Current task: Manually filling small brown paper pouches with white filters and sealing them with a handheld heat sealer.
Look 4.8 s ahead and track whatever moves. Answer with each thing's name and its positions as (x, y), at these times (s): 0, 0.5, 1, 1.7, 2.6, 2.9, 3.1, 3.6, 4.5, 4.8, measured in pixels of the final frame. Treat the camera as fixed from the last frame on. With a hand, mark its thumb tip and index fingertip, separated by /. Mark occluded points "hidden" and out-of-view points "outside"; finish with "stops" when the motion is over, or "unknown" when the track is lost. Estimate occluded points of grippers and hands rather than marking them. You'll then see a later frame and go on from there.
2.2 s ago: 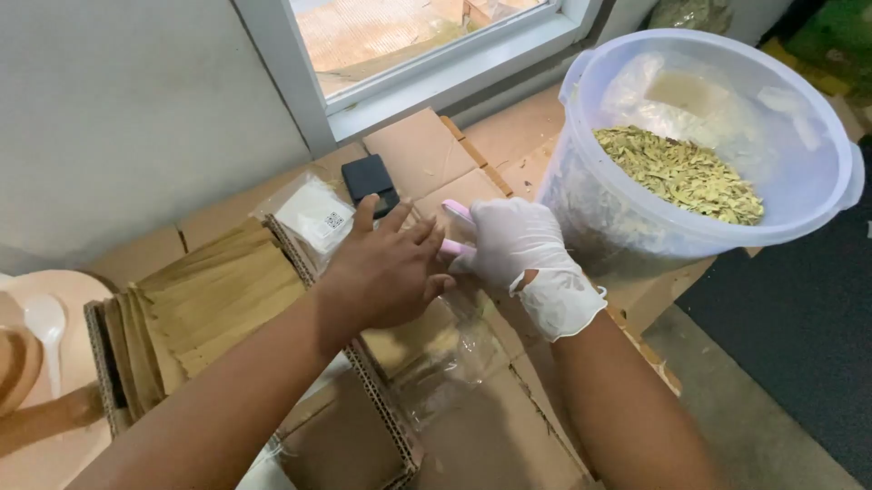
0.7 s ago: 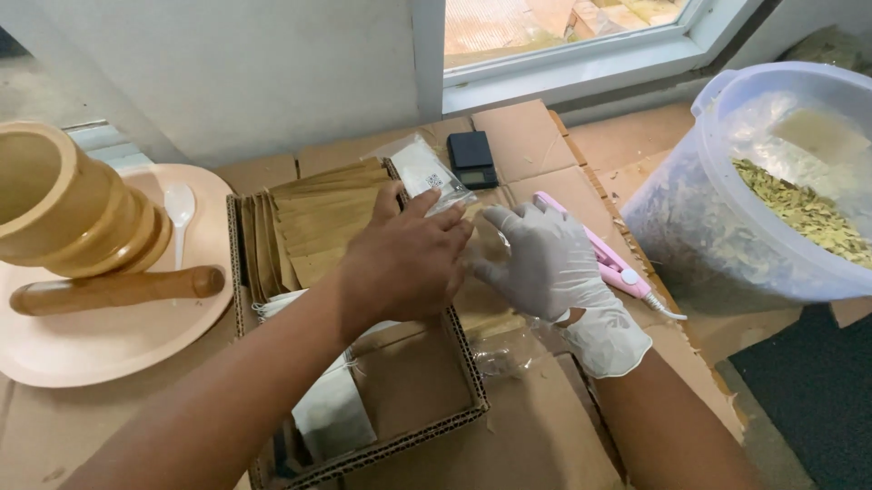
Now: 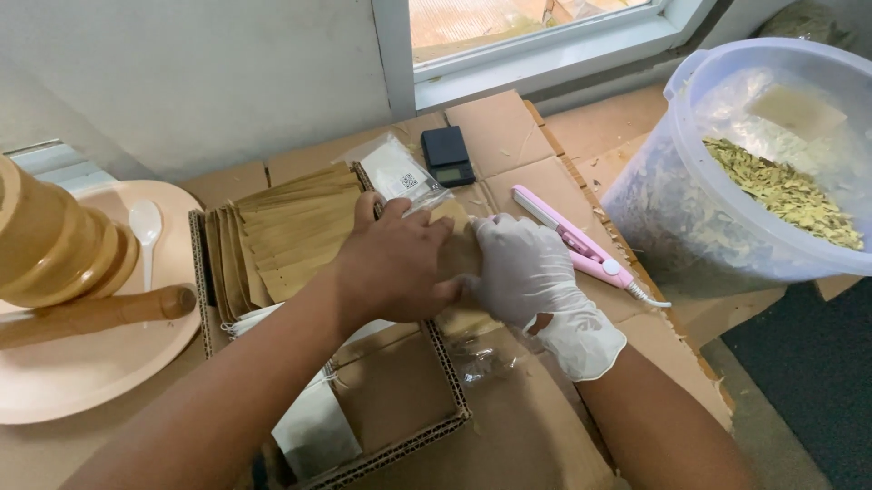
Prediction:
brown paper pouch: (458, 259) (455, 248) (457, 221) (460, 206) (285, 283) (289, 273) (291, 280) (277, 288) (260, 278) (270, 276)
left hand: (468, 284)/(447, 227) (449, 270)/(451, 182) (430, 208)/(433, 191) (421, 194)/(427, 177) (325, 328)/(260, 215) (345, 318)/(274, 215) (348, 324)/(274, 217) (340, 320)/(268, 225) (327, 300)/(235, 212) (319, 303)/(241, 214)
right hand: (461, 281)/(476, 237) (467, 240)/(470, 203) (481, 245)/(482, 211) (476, 214)/(486, 185) (315, 265)/(317, 198) (339, 262)/(330, 194) (341, 266)/(334, 199) (317, 295)/(319, 204) (326, 294)/(307, 228) (344, 272)/(338, 207)

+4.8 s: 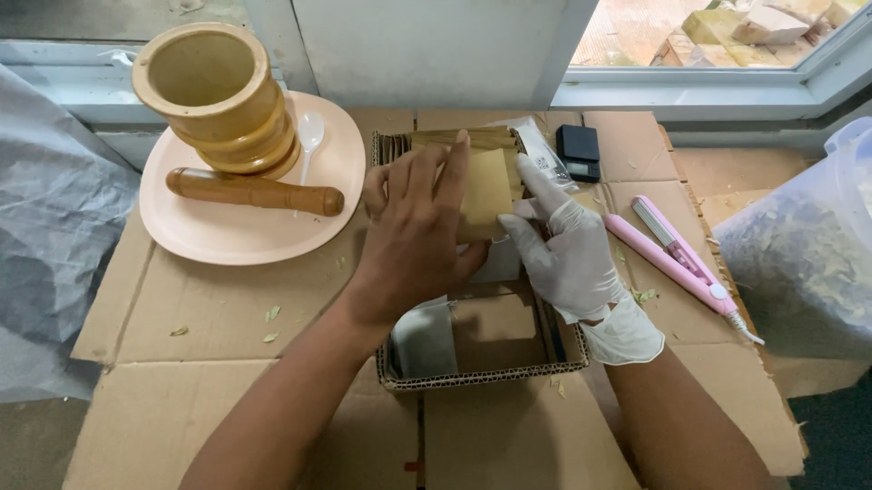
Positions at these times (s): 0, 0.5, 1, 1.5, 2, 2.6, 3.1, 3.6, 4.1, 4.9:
brown paper pouch: (467, 197) (460, 190) (458, 192) (466, 190) (469, 188) (460, 195) (460, 198) (475, 192) (484, 200) (488, 209)
left hand: (481, 236)/(461, 139) (468, 230)/(513, 183) (454, 229)/(508, 161) (471, 226)/(520, 195) (461, 224)/(507, 204) (464, 222)/(486, 197) (456, 221)/(488, 201) (473, 224)/(500, 161) (479, 251)/(500, 174) (480, 231)/(494, 163)
right hand: (509, 217)/(524, 160) (500, 217)/(503, 174) (498, 217)/(514, 161) (509, 218)/(517, 169) (505, 215)/(517, 173) (499, 221)/(508, 208) (509, 236)/(492, 210) (500, 219)/(492, 213) (507, 218)/(494, 211) (493, 233)/(481, 216)

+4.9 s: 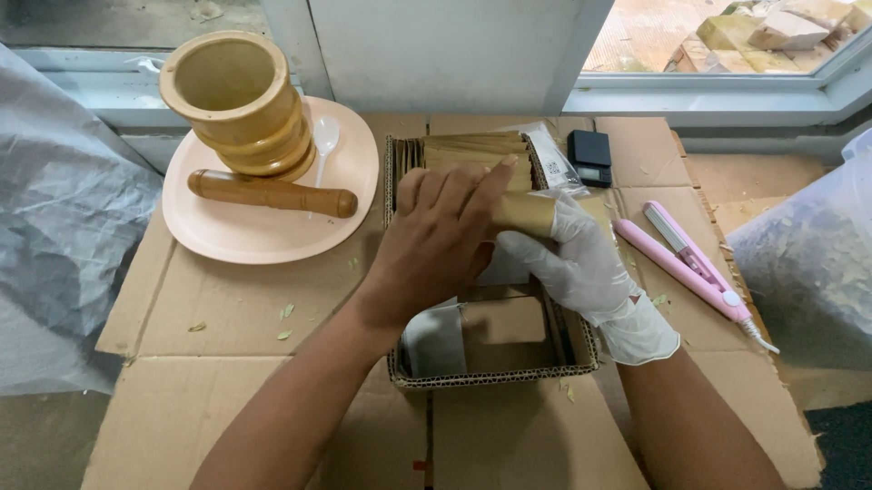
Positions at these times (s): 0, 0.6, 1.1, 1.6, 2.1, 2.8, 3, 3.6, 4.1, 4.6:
brown paper pouch: (499, 212) (499, 213) (498, 217) (500, 217) (497, 214) (484, 209) stops
left hand: (491, 234)/(505, 167) (485, 239)/(503, 162) (475, 244)/(501, 166) (503, 254)/(511, 172) (497, 248)/(506, 171) (471, 271)/(477, 157) (463, 246)/(470, 159) (479, 247)/(481, 162) (493, 252)/(488, 165) (492, 245)/(476, 156)

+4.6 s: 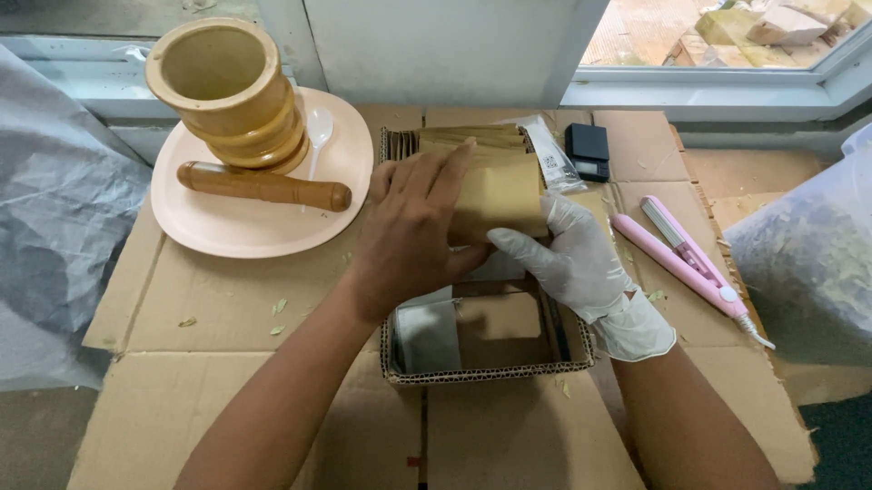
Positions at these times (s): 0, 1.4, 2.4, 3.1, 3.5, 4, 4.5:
brown paper pouch: (480, 203) (484, 209) (468, 185) (467, 186) (468, 188) (473, 211) (482, 226)
white filter bag with string: (499, 268) (499, 268) (497, 258) (510, 237) (509, 234) (538, 186) (526, 177)
left hand: (489, 240)/(473, 148) (491, 259)/(488, 144) (480, 230)/(456, 128) (489, 230)/(455, 132) (489, 231)/(458, 131) (485, 258)/(481, 164) (493, 281)/(490, 185)
right hand: (484, 233)/(486, 207) (487, 246)/(470, 213) (506, 254)/(521, 160) (532, 209)/(520, 186) (533, 207)/(528, 202) (522, 176)/(526, 154) (530, 180)/(547, 137)

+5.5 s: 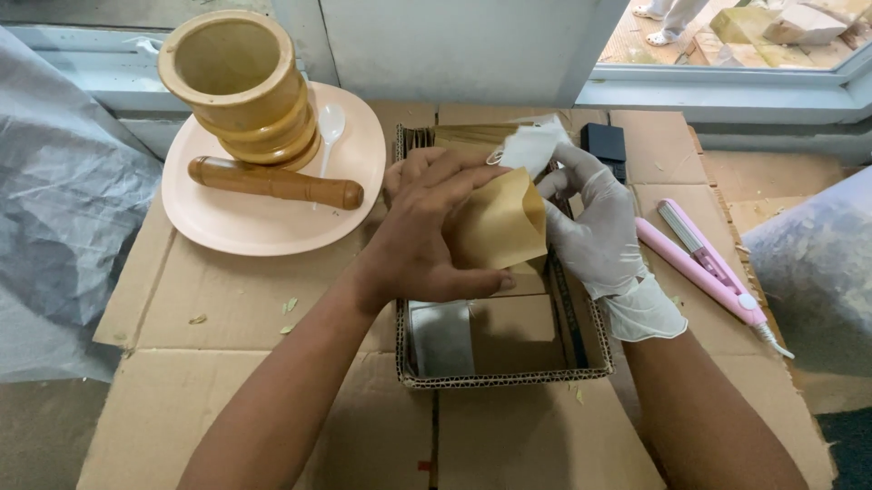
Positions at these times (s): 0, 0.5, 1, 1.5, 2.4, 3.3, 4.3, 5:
brown paper pouch: (488, 225) (488, 225) (488, 208) (489, 209) (491, 208) stops
white filter bag with string: (531, 150) (533, 153) (554, 147) (560, 143) (564, 144) (557, 154) (543, 157) (550, 170)
left hand: (510, 284)/(510, 173) (509, 291)/(508, 176) (514, 264)/(487, 161) (516, 259)/(481, 163) (512, 267)/(477, 165) (516, 264)/(479, 160) (514, 240)/(475, 155) (517, 247)/(487, 155)
right hand: (526, 193)/(527, 155) (528, 193)/(549, 159) (561, 181)/(618, 111) (569, 187)/(555, 169) (569, 206)/(563, 172) (545, 198)/(553, 176) (545, 195)/(552, 163) (518, 216)/(595, 126)

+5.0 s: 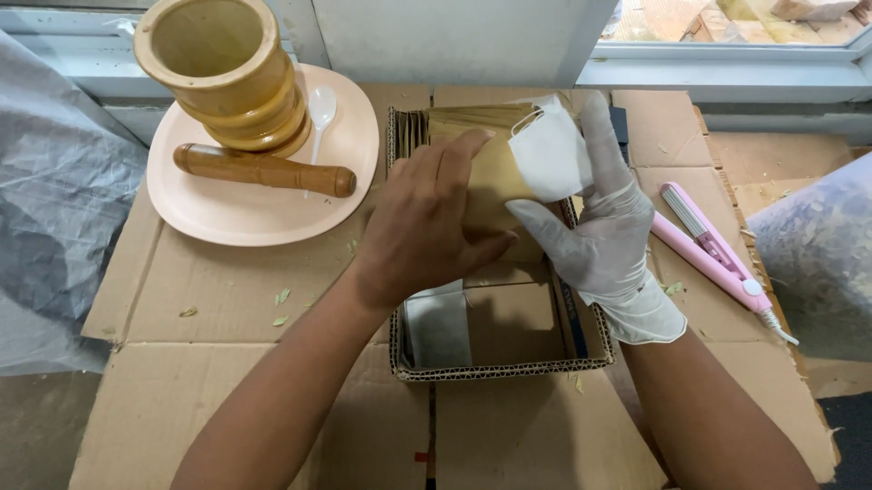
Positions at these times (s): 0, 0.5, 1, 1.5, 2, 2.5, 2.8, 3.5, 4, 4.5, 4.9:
white filter bag with string: (550, 154) (546, 164) (540, 175) (540, 175) (550, 184) (553, 184) hidden hidden hidden hidden hidden
left hand: (516, 236)/(483, 139) (522, 233)/(487, 141) (517, 236)/(488, 146) (505, 240)/(492, 147) (492, 232)/(523, 143) (504, 240)/(502, 132) (509, 244)/(500, 144) (507, 245)/(501, 144) (505, 241)/(498, 142) (509, 231)/(497, 141) (527, 234)/(500, 139)
right hand: (517, 203)/(598, 106) (511, 214)/(605, 109) (511, 211)/(573, 116) (520, 194)/(591, 103) (530, 196)/(572, 110) (520, 202)/(570, 108) (525, 207)/(554, 111) (512, 207)/(569, 108) (513, 198)/(592, 101) (502, 210)/(588, 95) (504, 212)/(581, 94)

